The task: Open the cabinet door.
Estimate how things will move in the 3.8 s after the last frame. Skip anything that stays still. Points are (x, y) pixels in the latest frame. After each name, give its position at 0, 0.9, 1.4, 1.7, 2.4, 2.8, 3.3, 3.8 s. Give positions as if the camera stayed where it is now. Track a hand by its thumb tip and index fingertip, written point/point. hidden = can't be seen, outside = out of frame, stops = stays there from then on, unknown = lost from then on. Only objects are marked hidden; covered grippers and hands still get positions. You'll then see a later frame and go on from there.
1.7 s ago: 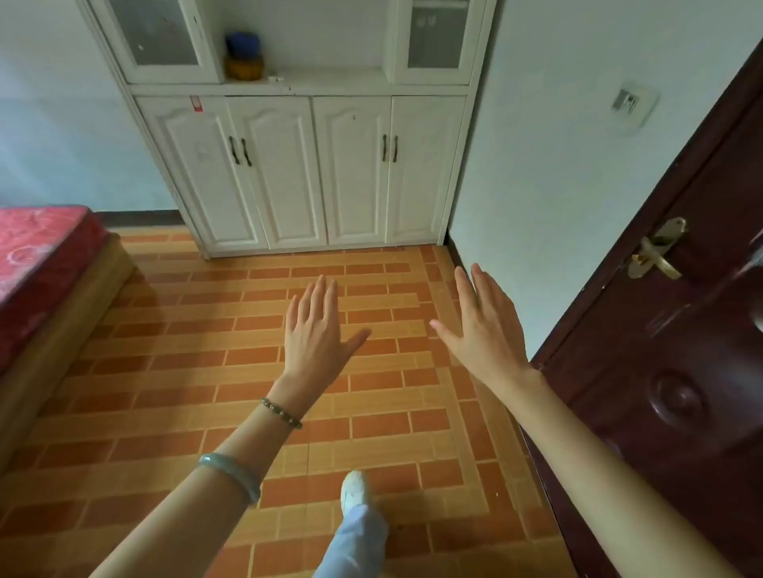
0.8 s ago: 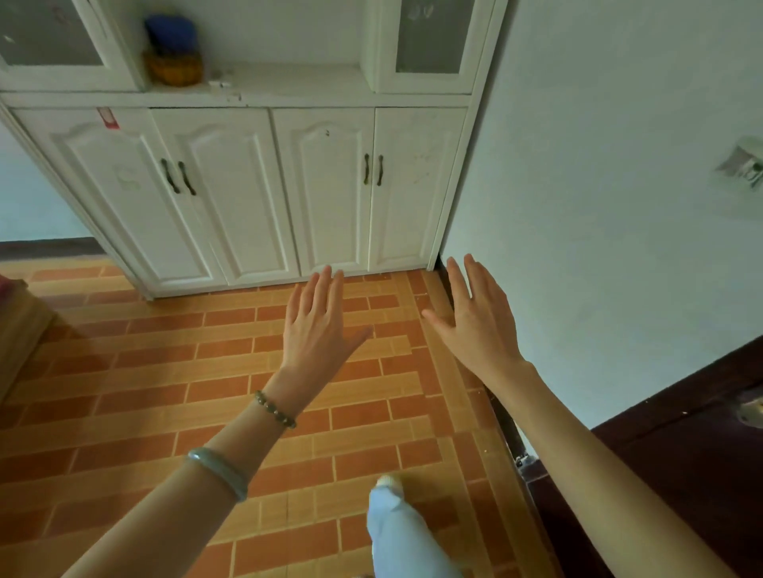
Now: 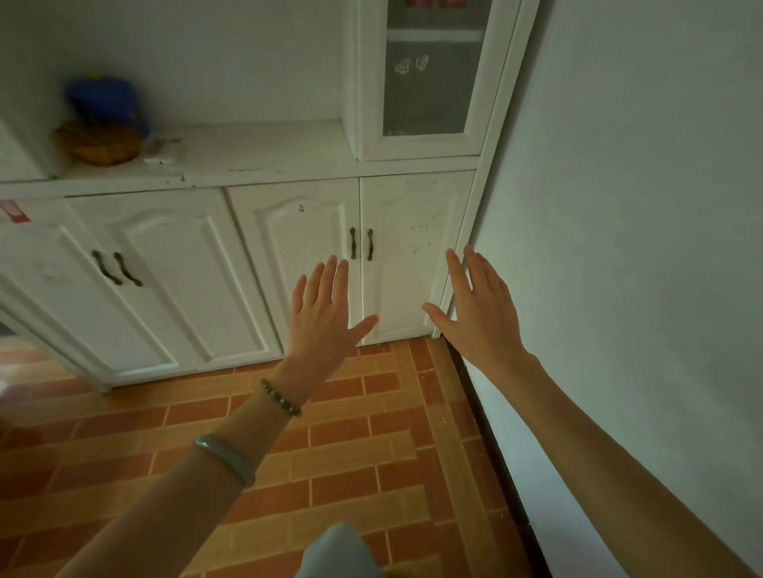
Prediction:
white glass-paneled cabinet door with stickers: (432, 69) (432, 69) (432, 69) (432, 69) (432, 69) outside outside outside
left hand: (377, 312)/(340, 258) (370, 152)/(349, 120) (375, 125)/(351, 92) (371, 73)/(345, 31) outside outside outside outside
right hand: (423, 304)/(451, 253) (392, 156)/(412, 130) (393, 131)/(410, 104) (388, 67)/(405, 30) outside outside outside outside

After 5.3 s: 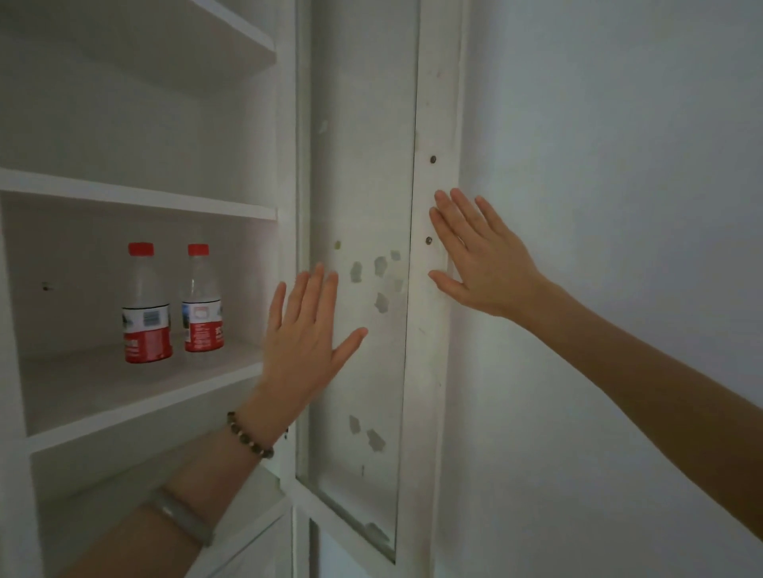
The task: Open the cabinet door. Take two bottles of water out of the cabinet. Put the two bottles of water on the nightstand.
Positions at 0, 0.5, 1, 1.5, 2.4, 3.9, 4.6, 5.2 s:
white glass-paneled cabinet door with stickers: (364, 226) (378, 233) (374, 240) (374, 240) (374, 240) hidden hidden hidden
red-capped water bottle with barcode showing: (145, 310) (145, 310) (145, 310) (145, 310) (148, 311) outside hidden hidden
red-capped water bottle: (202, 304) (202, 304) (202, 304) (202, 304) (203, 305) outside hidden hidden
left hand: (363, 326)/(326, 278) (376, 331)/(342, 286) (358, 330)/(330, 284) (249, 347)/(212, 298) (168, 329)/(110, 299) outside unknown
right hand: (433, 267)/(441, 210) (445, 268)/(456, 212) (394, 298)/(410, 248) (265, 326)/(280, 277) (185, 325)/(211, 291) outside unknown

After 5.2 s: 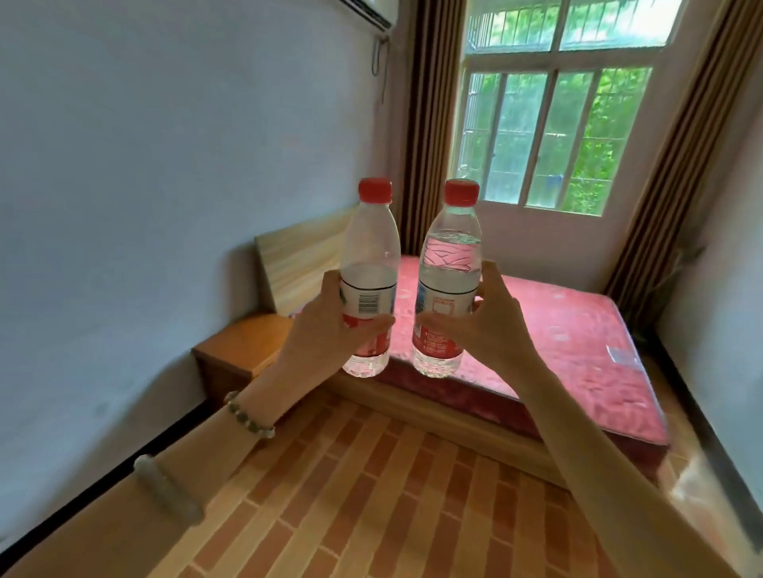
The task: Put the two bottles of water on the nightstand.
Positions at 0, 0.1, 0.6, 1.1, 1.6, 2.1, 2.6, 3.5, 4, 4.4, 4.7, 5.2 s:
red-capped water bottle with barcode showing: (370, 281) (349, 276) (315, 235) (290, 228) (266, 215) (253, 233) (246, 264) (244, 326) stops
red-capped water bottle: (448, 281) (422, 271) (365, 225) (325, 222) (296, 211) (277, 228) (263, 259) (261, 319) stops
left hand: (393, 316)/(355, 275) (372, 304)/(336, 267) (331, 247)/(307, 226) (303, 237)/(284, 223) (276, 221)/(259, 209) (265, 237)/(248, 229) (260, 263)/(241, 262) (256, 325)/(239, 323) (258, 322)/(241, 322) (256, 293)/(233, 288) (248, 264)/(227, 250) (239, 255)/(216, 236)
right hand: (420, 315)/(456, 264) (394, 302)/(427, 255) (351, 243)/(367, 214) (316, 235)/(326, 213) (288, 219)/(296, 202) (276, 234)/(277, 220) (265, 260)/(262, 249) (261, 322)/(259, 310) (262, 320)/(259, 309) (262, 285)/(256, 271) (249, 250)/(240, 234) (243, 247)/(225, 225)

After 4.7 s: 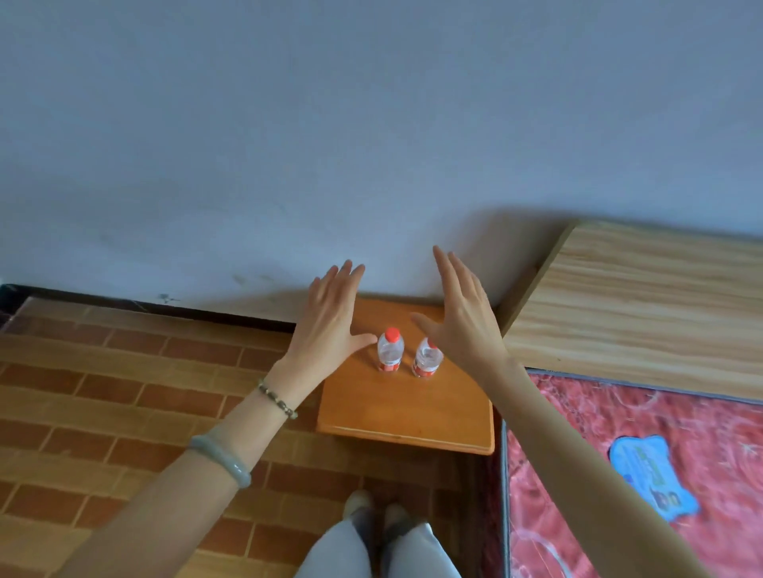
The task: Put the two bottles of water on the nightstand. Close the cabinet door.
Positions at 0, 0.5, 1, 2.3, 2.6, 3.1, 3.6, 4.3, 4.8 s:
left hand: (376, 337)/(360, 268) (251, 374)/(159, 303) outside unknown
right hand: (409, 311)/(436, 246) (277, 362)/(261, 263) outside unknown

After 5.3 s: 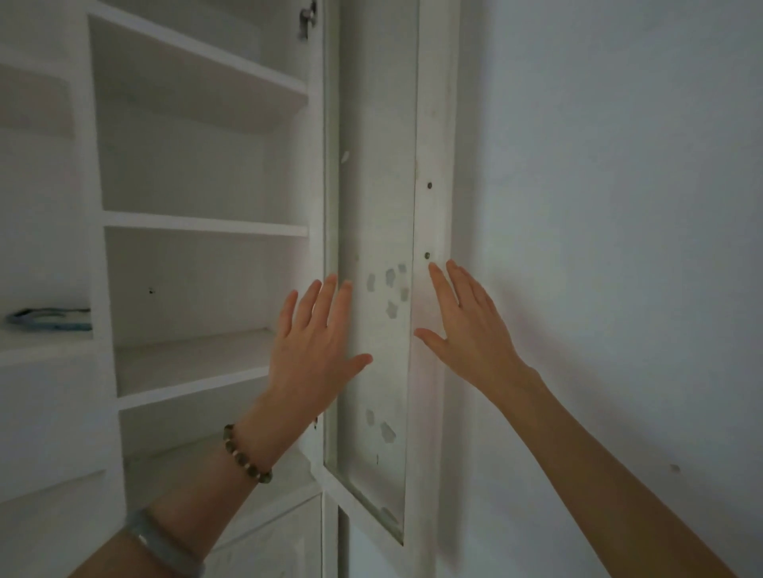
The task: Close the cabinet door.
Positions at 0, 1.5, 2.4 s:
white glass-paneled cabinet door with stickers: (381, 232) (228, 244) (187, 255)
left hand: (368, 358)/(340, 283) (125, 400)/(93, 347) (95, 363)/(63, 329)
right hand: (415, 328)/(436, 260) (157, 333)/(177, 263) (104, 360)/(103, 270)

